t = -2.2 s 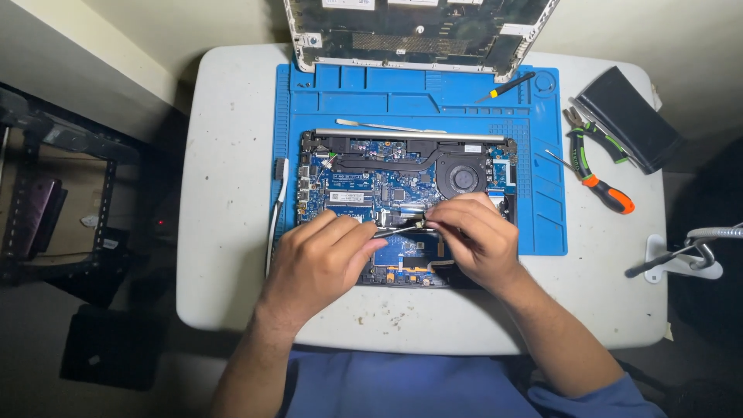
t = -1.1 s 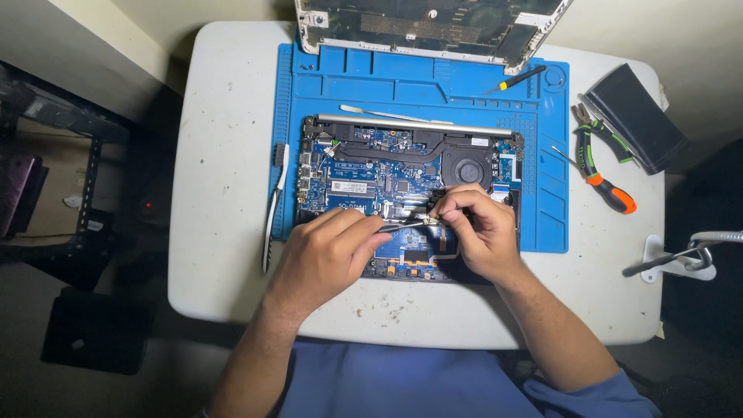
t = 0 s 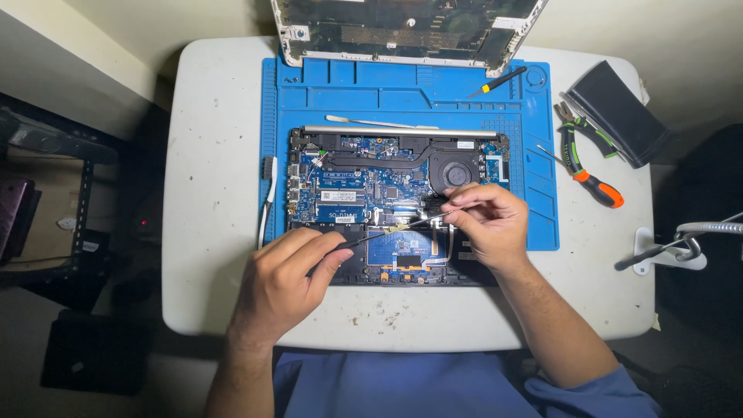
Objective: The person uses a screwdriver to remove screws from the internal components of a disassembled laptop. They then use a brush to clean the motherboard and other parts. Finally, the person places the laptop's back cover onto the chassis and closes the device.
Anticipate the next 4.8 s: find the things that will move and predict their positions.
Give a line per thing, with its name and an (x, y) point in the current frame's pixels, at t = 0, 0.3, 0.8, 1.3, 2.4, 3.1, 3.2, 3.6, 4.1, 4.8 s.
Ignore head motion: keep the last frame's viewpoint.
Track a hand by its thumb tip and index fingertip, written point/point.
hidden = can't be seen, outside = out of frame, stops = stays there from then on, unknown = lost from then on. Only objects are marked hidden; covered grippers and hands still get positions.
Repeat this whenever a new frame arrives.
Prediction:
thin precision screwdriver with yellowish tape on the shaft: (378, 235) (372, 235) (268, 182) (257, 136) (265, 134) (281, 135) (278, 134) (280, 126) stops
left hand: (347, 251)/(347, 243) (344, 248)/(339, 240) (239, 184)/(227, 187) (204, 104)/(221, 131) (213, 99)/(227, 131) (274, 113)/(232, 125) (243, 90)/(236, 118) (258, 111)/(260, 114) (276, 117)/(237, 100) (281, 114)/(231, 103)
right hand: (445, 214)/(458, 202) (437, 221)/(445, 205) (416, 226)/(418, 181) (415, 230)/(410, 178) (415, 229)/(410, 180) (415, 231)/(410, 181) (418, 230)/(412, 180) (495, 167)/(511, 140) (489, 178)/(509, 149) (491, 171)/(511, 148)

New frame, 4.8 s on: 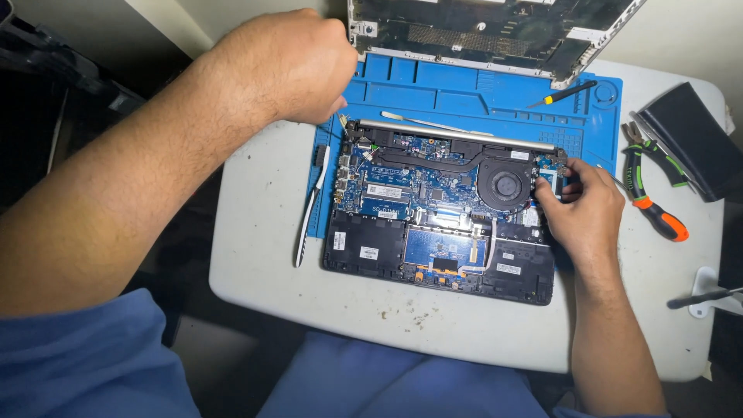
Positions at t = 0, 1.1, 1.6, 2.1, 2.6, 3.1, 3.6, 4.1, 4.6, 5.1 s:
left hand: (342, 103)/(298, 87) (341, 76)/(325, 89) (339, 81)/(323, 88) (327, 68)/(328, 95) (324, 75)/(323, 103) (361, 113)/(318, 91) (343, 100)/(309, 91) (318, 75)/(328, 105) (370, 104)/(305, 86) (328, 90)/(311, 101)
right hand: (542, 182)/(567, 161) (336, 276)/(321, 262) (319, 277)/(318, 258) (317, 274)/(325, 264) (318, 274)/(323, 263) (321, 274)/(321, 261) stops

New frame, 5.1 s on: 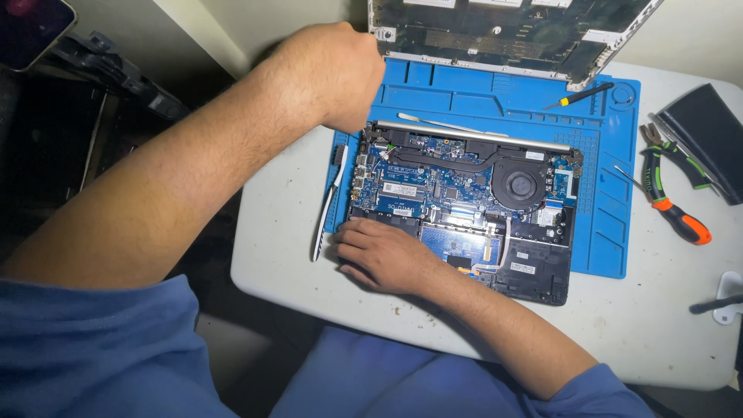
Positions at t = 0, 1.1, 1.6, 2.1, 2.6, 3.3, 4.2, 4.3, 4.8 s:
thin precision screwdriver with yellowish tape on the shaft: hidden (360, 121) (368, 117) (422, 211) (417, 206) (416, 217) (418, 219) (417, 220) (414, 225)
left hand: (349, 92)/(332, 103) (346, 88)/(332, 97) (351, 119)/(334, 115) (401, 212)/(414, 210) (392, 215)/(390, 208) (389, 226)/(389, 214) (390, 228)/(394, 217) (388, 228)/(393, 218) (385, 228)/(387, 224)
right hand: (337, 270)/(336, 254) (337, 269)/(334, 253) (376, 267)/(370, 242) (454, 215)/(453, 204) (492, 200)/(494, 192) (482, 210)/(489, 208) (486, 215)/(492, 213) (485, 218)/(491, 215) (480, 222)/(489, 220)

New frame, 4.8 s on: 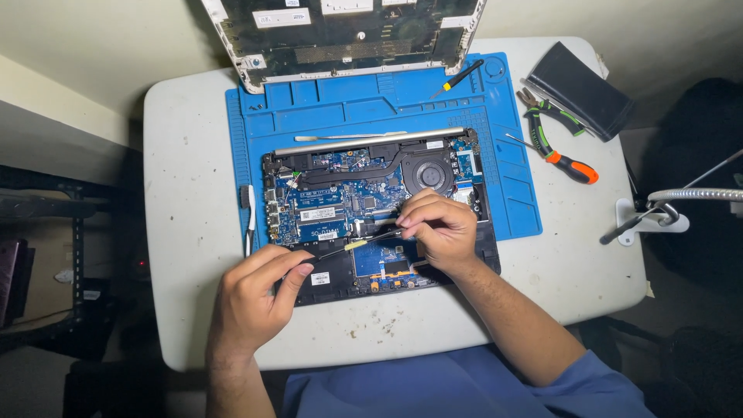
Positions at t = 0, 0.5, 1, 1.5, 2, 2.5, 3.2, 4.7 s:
thin precision screwdriver with yellowish tape on the shaft: (336, 252) (333, 249) (385, 182) (487, 108) (488, 110) (487, 113) stops
left hand: (306, 266)/(309, 260) (306, 266)/(307, 258) (353, 189)/(351, 186) (455, 71)/(464, 77) (498, 41)/(495, 68) (500, 55)/(500, 78) (513, 61)/(504, 80) (515, 68)/(506, 93)
right hand: (398, 230)/(404, 225) (396, 228)/(399, 226) (429, 176)/(435, 173) (489, 130)/(488, 130) (481, 127)/(477, 126) (480, 128)/(476, 127) (477, 134)/(479, 128) (480, 141)/(476, 134)

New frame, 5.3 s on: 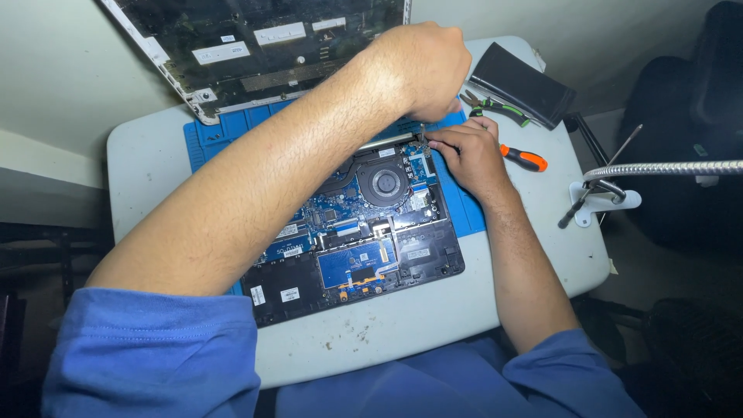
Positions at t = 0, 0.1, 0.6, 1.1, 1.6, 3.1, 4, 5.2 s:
thin precision screwdriver with yellowish tape on the shaft: (423, 127) (423, 124) (426, 128) (422, 131) (427, 125) (423, 127) (413, 115) (370, 189)
left hand: (463, 106)/(424, 88) (436, 81)/(430, 93) (439, 84)/(434, 99) (429, 95)/(426, 97) (441, 84)/(432, 100) (435, 88)/(432, 102) (402, 114)/(368, 104) (340, 195)/(351, 210)

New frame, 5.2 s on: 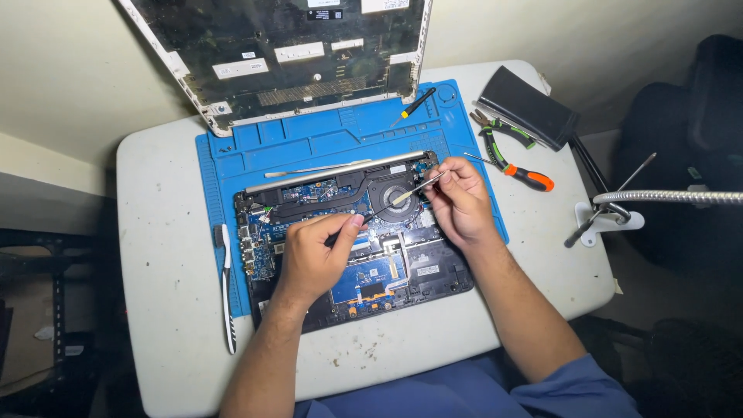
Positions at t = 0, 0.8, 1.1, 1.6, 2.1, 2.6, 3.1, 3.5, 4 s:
thin precision screwdriver with yellowish tape on the shaft: (387, 208) (382, 197) (370, 161) (425, 136) (433, 142) hidden hidden hidden (440, 131)
left hand: (358, 213)/(367, 228) (359, 212)/(360, 207) (350, 172)/(345, 165) (396, 115)/(396, 130) (426, 94)/(423, 113) (437, 99)/(427, 116) (445, 102)/(435, 125) (468, 94)/(462, 101) (462, 100)/(464, 94)
right hand: (442, 171)/(443, 169) (441, 167)/(435, 162) (446, 163)/(446, 147) (447, 165)/(437, 141) (446, 164)/(434, 144) (444, 165)/(432, 146) (444, 164)/(434, 150) (441, 168)/(432, 157) (441, 168)/(432, 156)

